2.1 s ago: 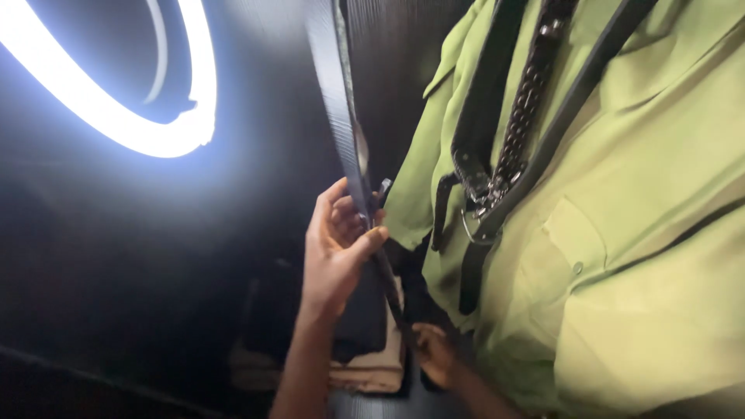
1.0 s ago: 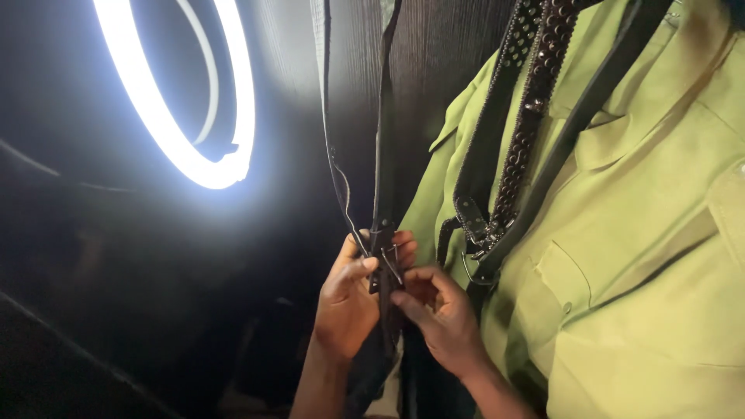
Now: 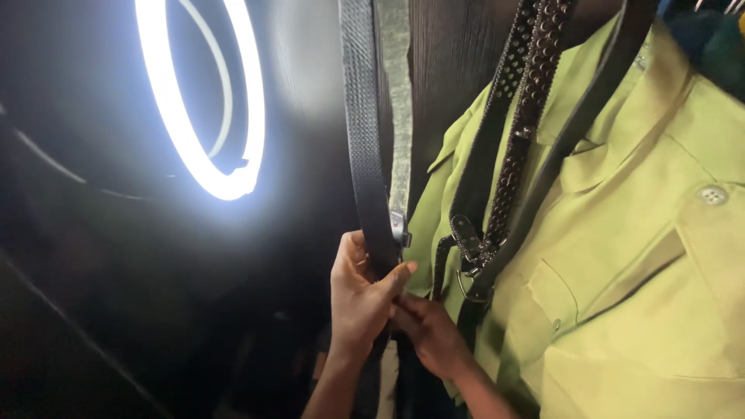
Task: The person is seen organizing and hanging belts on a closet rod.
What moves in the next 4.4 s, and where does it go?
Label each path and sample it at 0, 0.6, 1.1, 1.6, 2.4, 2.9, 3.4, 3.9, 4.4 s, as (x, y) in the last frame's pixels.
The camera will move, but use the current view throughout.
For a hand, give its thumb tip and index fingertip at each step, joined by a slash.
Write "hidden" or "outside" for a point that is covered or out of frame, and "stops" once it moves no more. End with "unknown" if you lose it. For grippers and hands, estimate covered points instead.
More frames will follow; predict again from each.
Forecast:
black textured belt with silver buckle: (372, 204) (383, 198) (385, 206) (383, 236) (373, 236) (377, 241) (380, 240) (385, 236) (385, 233)
left hand: (414, 261)/(388, 238) (411, 274)/(394, 245) (384, 285)/(384, 260) (377, 284)/(383, 277) (374, 291)/(360, 273) (384, 306)/(365, 277) (376, 303)/(365, 294) (381, 297)/(362, 284) (375, 292)/(358, 265)
right hand: (391, 312)/(379, 308) (415, 303)/(401, 289) (408, 305)/(410, 280) (403, 309)/(395, 286) (407, 279)/(392, 268) (405, 266)/(392, 258) (406, 256)/(390, 247) (405, 262)/(386, 263) (394, 265)/(381, 253)

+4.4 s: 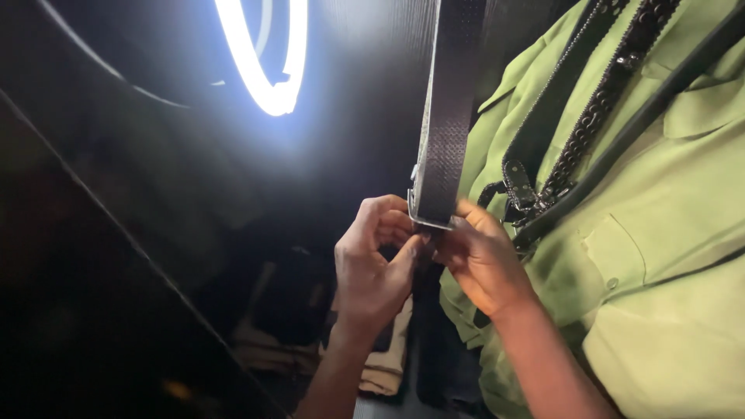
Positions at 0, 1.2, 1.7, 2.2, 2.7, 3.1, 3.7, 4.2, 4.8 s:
black textured belt with silver buckle: (439, 175) (432, 178) (431, 173) (422, 155) (398, 164) (368, 170) (376, 170) (391, 183) (408, 165)
left hand: (424, 236)/(409, 206) (428, 242)/(427, 231) (423, 248)/(424, 241) (456, 199)/(412, 146) (402, 184)/(424, 142) (379, 177)/(399, 133) (369, 161)/(392, 124) (383, 175)/(411, 138) (406, 173)/(421, 146)
right hand: (443, 210)/(427, 197) (454, 206)/(465, 161) (430, 215)/(434, 192) (422, 238)/(433, 222) (376, 332)/(408, 282) (437, 299)/(421, 282) (566, 300)/(526, 279) (558, 242)/(517, 219) (462, 245)/(445, 270)

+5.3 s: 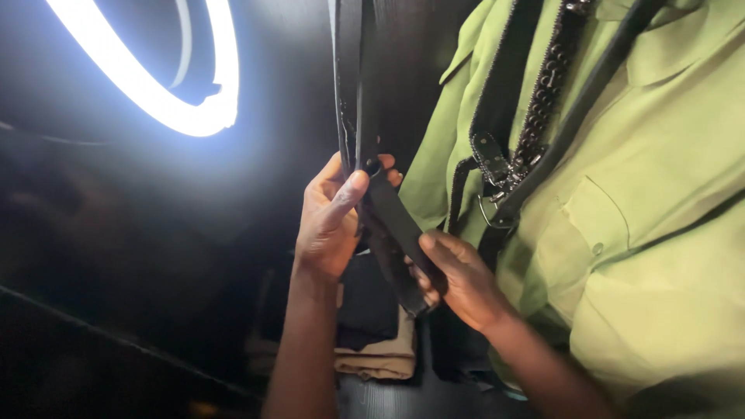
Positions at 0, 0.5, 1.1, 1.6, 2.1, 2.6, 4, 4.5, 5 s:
black textured belt with silver buckle: (363, 157) (369, 145) (368, 146) (359, 129) (351, 130) (358, 139) (346, 143) (354, 132) (380, 101)
left hand: (360, 175)/(373, 147) (383, 190)/(382, 157) (399, 189)/(388, 158) (378, 195)/(372, 170) (358, 197)/(371, 175) (372, 217)/(355, 188) (382, 213)/(361, 207) (381, 220)/(344, 192) (392, 227)/(351, 204)
right hand: (428, 239)/(413, 258) (404, 196)/(420, 174) (409, 120)/(408, 120) outside outside (417, 143)/(417, 131) (355, 157)/(343, 134) (370, 165)/(355, 151) (404, 163)/(376, 159)

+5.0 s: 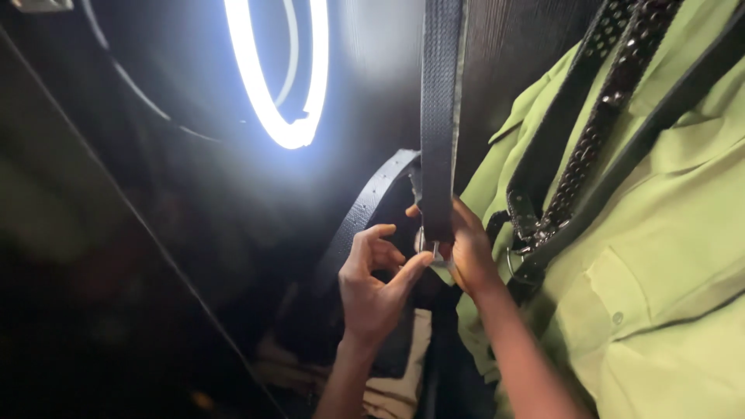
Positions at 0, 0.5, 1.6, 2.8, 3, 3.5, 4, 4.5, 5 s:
black textured belt with silver buckle: (436, 151) (421, 115) stops
left hand: (426, 256)/(395, 230) (462, 274)/(432, 226) outside unknown
right hand: (447, 206)/(423, 198) (463, 238)/(440, 230) outside outside outside outside outside unknown

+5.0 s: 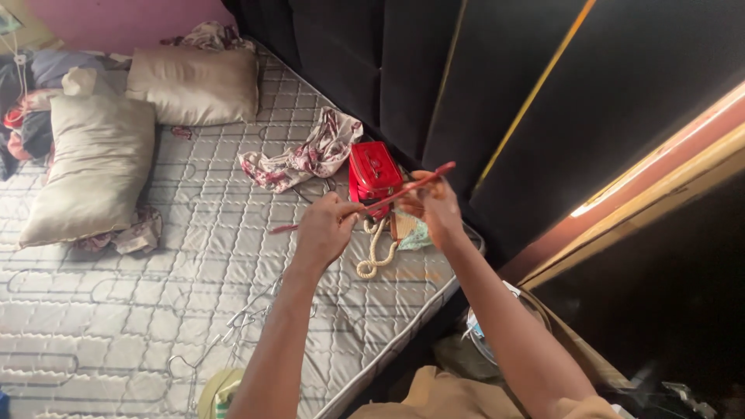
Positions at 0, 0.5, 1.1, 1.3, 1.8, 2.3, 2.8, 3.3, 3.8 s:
red plastic hanger: (370, 207) (365, 210) (383, 182) (385, 183) (417, 156) (426, 158) (469, 184) (619, 256) outside
left hand: (356, 216)/(359, 207) (356, 209)/(364, 204) (334, 208)/(317, 186) (352, 216)/(344, 203) (396, 192)/(384, 180) (413, 166)/(410, 156) (450, 192)/(454, 188) (597, 243)/(608, 237) outside
right hand: (414, 187)/(415, 177) (413, 209)/(407, 206) (412, 222)/(402, 224) (415, 220)/(406, 222) (433, 204)/(422, 205) (431, 210)/(420, 213) (539, 198)/(560, 181) (711, 334)/(709, 327) outside

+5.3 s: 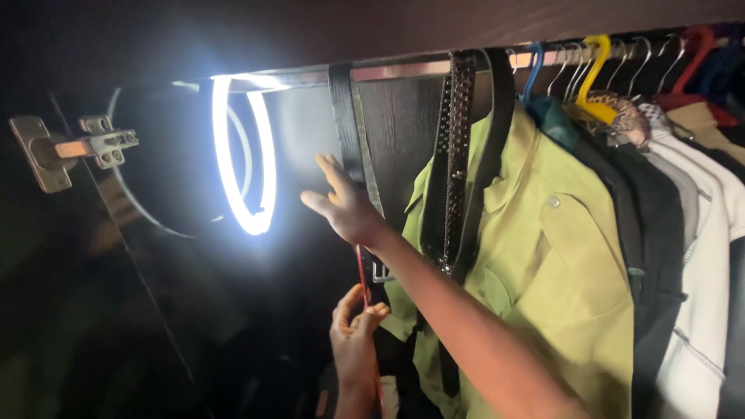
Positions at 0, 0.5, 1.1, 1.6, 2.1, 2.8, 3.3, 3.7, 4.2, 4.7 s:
black textured belt with silver buckle: (352, 157) (431, 207) (482, 187) (473, 161) (473, 161) (473, 161) (473, 161) (473, 161) (473, 161) hidden
red plastic hanger: (367, 305) (390, 296) (376, 279) (373, 220) (412, 158) (421, 143) (464, 139) (455, 141) (455, 141) hidden
left hand: (373, 309)/(360, 288) (394, 298)/(384, 277) (382, 286)/(376, 260) (378, 218)/(368, 193) (412, 144)/(406, 117) (405, 109)/(416, 104) (450, 122)/(441, 103) (429, 152)/(415, 129) (340, 262)/(315, 230) outside
right hand: (308, 194)/(322, 156) (386, 137)/(421, 97) (486, 94)/(488, 81) (396, 195)/(386, 192) (423, 169)/(419, 134) (429, 175)/(425, 147) (463, 184)/(466, 152) (441, 206)/(445, 179) (313, 316)/(305, 298) outside

